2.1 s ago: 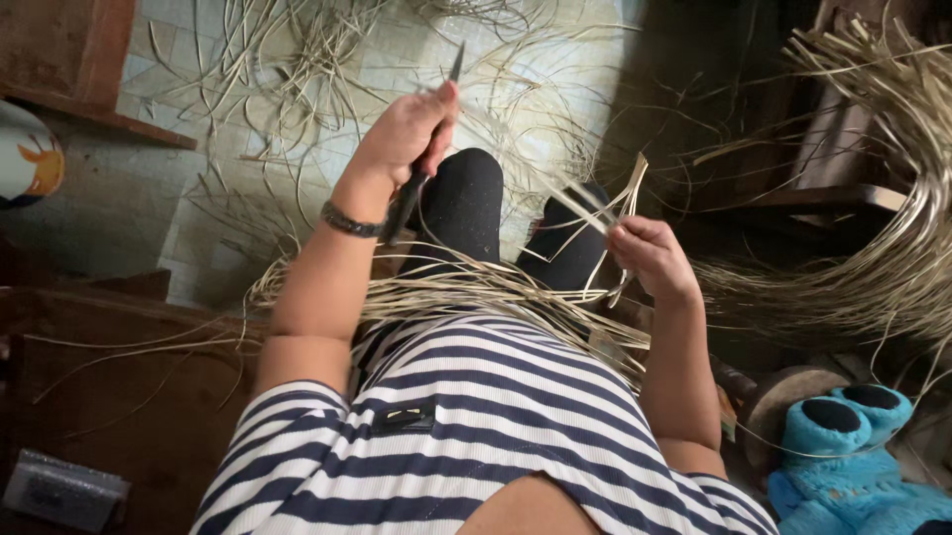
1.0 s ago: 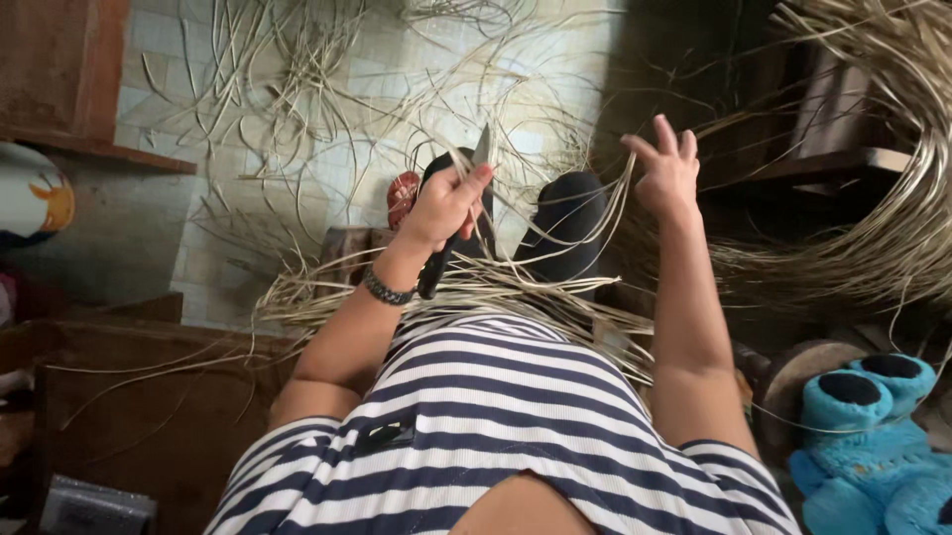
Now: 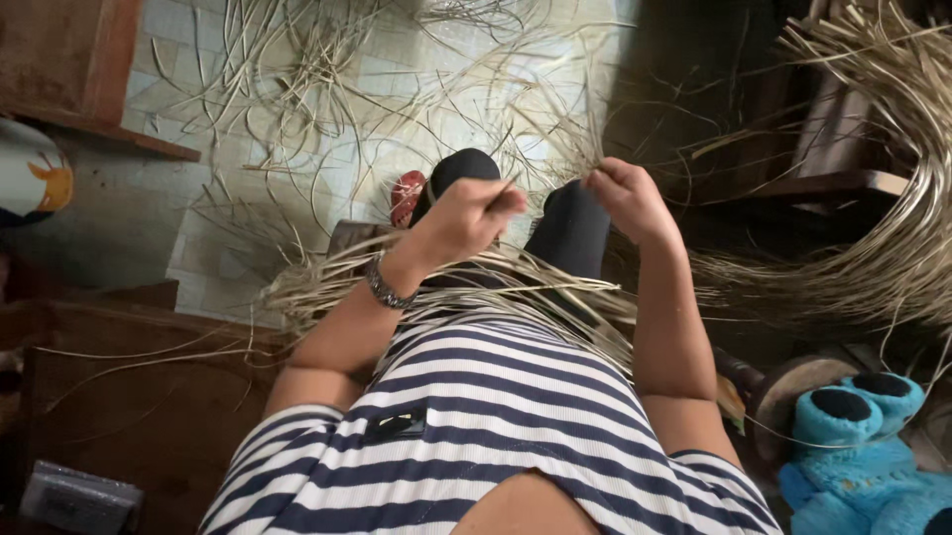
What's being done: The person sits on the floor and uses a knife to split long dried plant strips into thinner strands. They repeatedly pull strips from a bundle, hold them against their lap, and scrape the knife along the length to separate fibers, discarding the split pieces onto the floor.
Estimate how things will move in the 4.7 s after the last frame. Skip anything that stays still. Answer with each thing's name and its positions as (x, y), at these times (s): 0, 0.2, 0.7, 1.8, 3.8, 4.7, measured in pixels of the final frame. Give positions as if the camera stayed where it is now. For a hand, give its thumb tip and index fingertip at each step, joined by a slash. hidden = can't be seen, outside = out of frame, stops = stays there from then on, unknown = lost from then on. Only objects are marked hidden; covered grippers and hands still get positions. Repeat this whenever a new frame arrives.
black-handled knife: (483, 220) (505, 212) (555, 194) (285, 74) (169, 127) (568, 203)
long dried plant strip split into strands: (589, 149) (560, 155) (573, 193) (807, 98) (684, 192) (593, 208)
left hand: (525, 205)/(509, 234) (592, 208)/(593, 179) (596, 163)/(556, 163) (282, 10)/(252, 3) (149, 58)/(109, 77) (617, 176)/(569, 193)
right hand: (592, 174)/(585, 185) (566, 198)/(566, 198) (579, 210)/(578, 233) (804, 220)/(791, 208) (911, 310)/(908, 332) (609, 233)/(620, 269)

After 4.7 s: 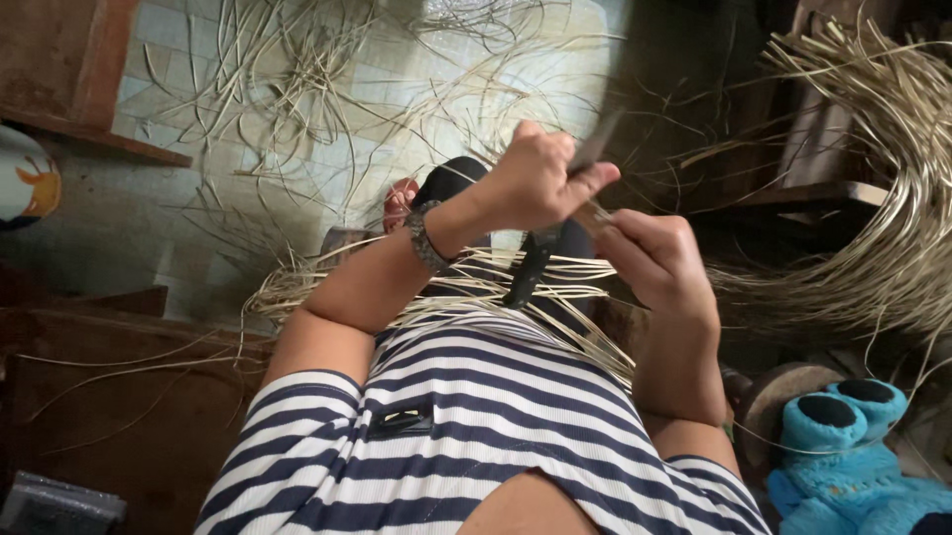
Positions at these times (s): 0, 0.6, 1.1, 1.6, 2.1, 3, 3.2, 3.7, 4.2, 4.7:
black-handled knife: (562, 208) (396, 105) (470, 153) (550, 202) (555, 218) (320, 104) (425, 136) (535, 230) (446, 129) (285, 121)
long dried plant strip split into strands: (588, 213) (649, 217) (642, 140) (574, 170) (571, 193) (612, 190) (535, 139) (530, 200) (560, 194) (732, 124)
left hand: (611, 181)/(564, 198) (411, 49)/(400, 95) (503, 114)/(479, 156) (581, 179)/(554, 187) (595, 199)/(560, 208) (346, 21)/(316, 77) (439, 105)/(459, 99) (577, 235)/(562, 229) (472, 111)/(458, 125) (290, 67)/(294, 83)

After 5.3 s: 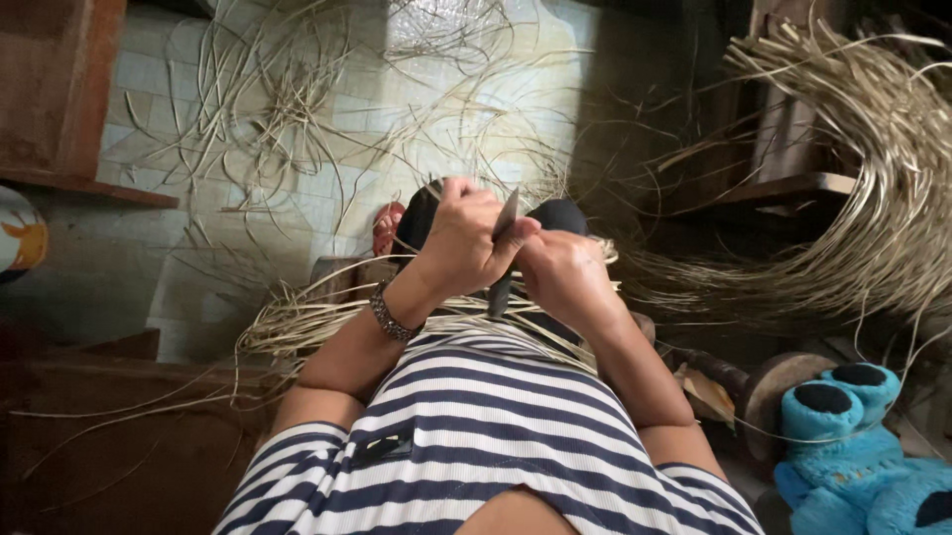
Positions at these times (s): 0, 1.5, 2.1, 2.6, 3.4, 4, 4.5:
black-handled knife: (504, 250) (227, 167) (355, 205) (494, 245) (346, 123) (224, 169) (468, 239)
long dried plant strip split into strands: (513, 223) (714, 256) (549, 209) (505, 246) (559, 189) (680, 237) (585, 150)
left hand: (533, 230)/(508, 237) (194, 103)/(190, 134) (548, 237)/(555, 197) (534, 241)/(511, 233) (344, 78)/(356, 92) (172, 112)/(193, 154) (485, 218)/(478, 228)
right hand: (523, 253)/(529, 254) (890, 274)/(915, 267) (563, 208)/(549, 221) (523, 245)/(517, 260) (754, 280)/(772, 314) (930, 334)/(916, 346) (549, 265)/(532, 244)

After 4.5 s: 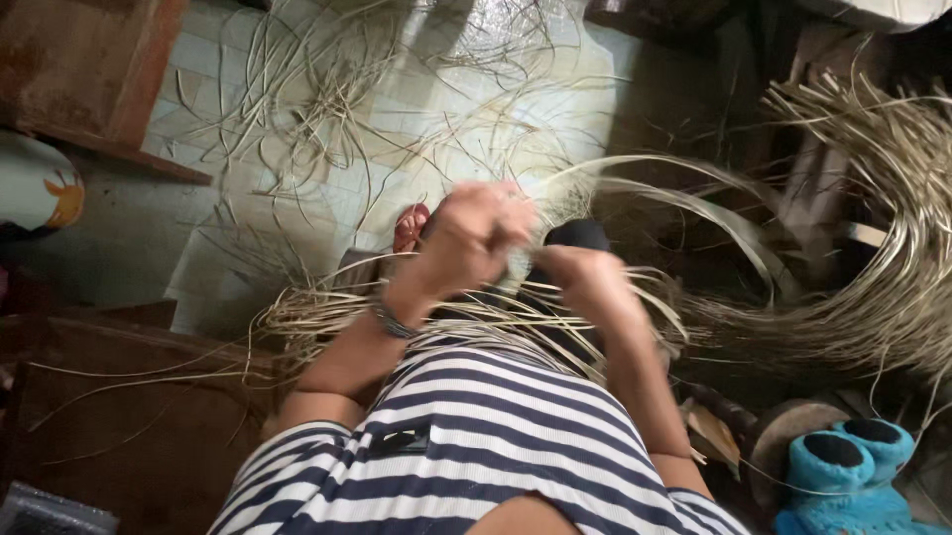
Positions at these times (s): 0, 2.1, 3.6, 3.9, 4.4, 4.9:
black-handled knife: (503, 245) (253, 205) (499, 275) (475, 211) (310, 163) (207, 205)
long dried plant strip split into strands: (625, 171) (755, 289) (510, 267) (531, 243) (629, 247) (746, 299)
left hand: (522, 226)/(513, 235) (235, 129)/(236, 162) (536, 255)/(518, 259) (499, 195)/(487, 200) (285, 117)/(283, 131) (171, 168)/(182, 191)
right hand: (572, 281)/(557, 258) (938, 330)/outside (531, 272)/(527, 283) (573, 279)/(569, 285) (913, 390)/(904, 365) (946, 382)/(943, 393)

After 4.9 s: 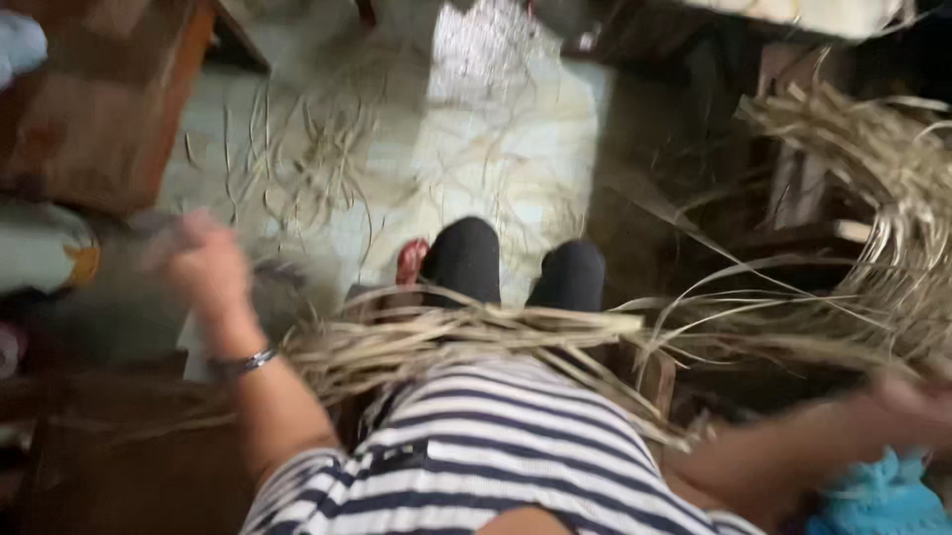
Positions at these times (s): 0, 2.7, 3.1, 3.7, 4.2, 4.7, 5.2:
black-handled knife: (220, 250) hidden hidden (457, 302) stops
long dried plant strip split into strands: (744, 305) (439, 321) (431, 321) hidden hidden hidden hidden
right hand: (951, 370)/(949, 382) (762, 333)/(732, 297) (635, 394)/(634, 379) (763, 269)/(777, 258) (836, 260)/(831, 261) (926, 304)/(916, 302) (782, 210)/(794, 207)

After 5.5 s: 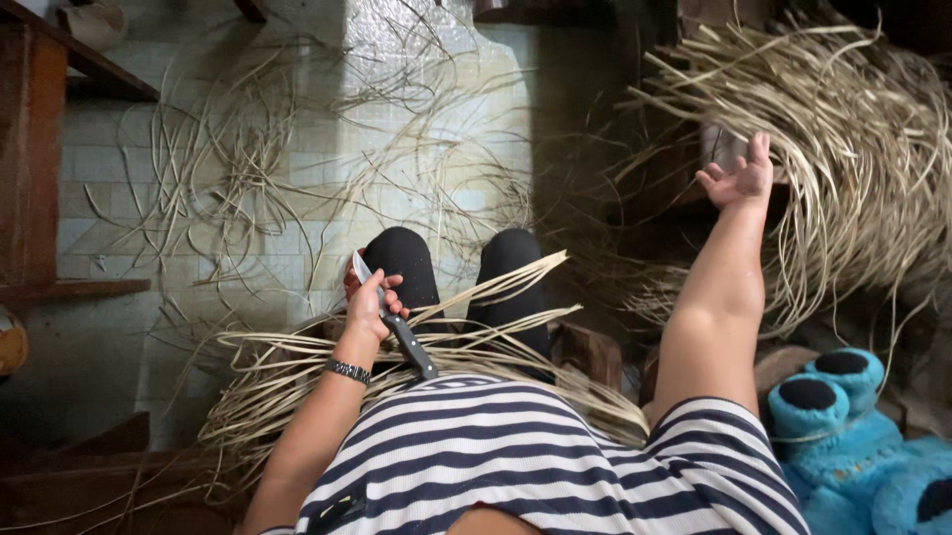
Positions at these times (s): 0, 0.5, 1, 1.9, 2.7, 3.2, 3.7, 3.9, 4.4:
black-handled knife: (393, 315) (406, 302) (529, 286) (447, 275) outside (182, 270) (415, 306) (381, 293) (391, 309)
long dried plant strip: hidden (687, 151) (651, 233) (615, 228) (439, 323) (41, 266) (382, 235) (335, 227) (364, 221)
left hand: (382, 267)/(401, 277) (415, 253)/(421, 262) (554, 287)/(569, 245) (492, 260)/(477, 273) outside (138, 261)/(137, 270) (426, 257)/(433, 258) (404, 254)/(408, 261) (414, 274)/(424, 272)
right hand: (762, 126)/(772, 133) (729, 192)/(721, 168) (604, 345)/(585, 299) (614, 321)/(592, 300) unknown

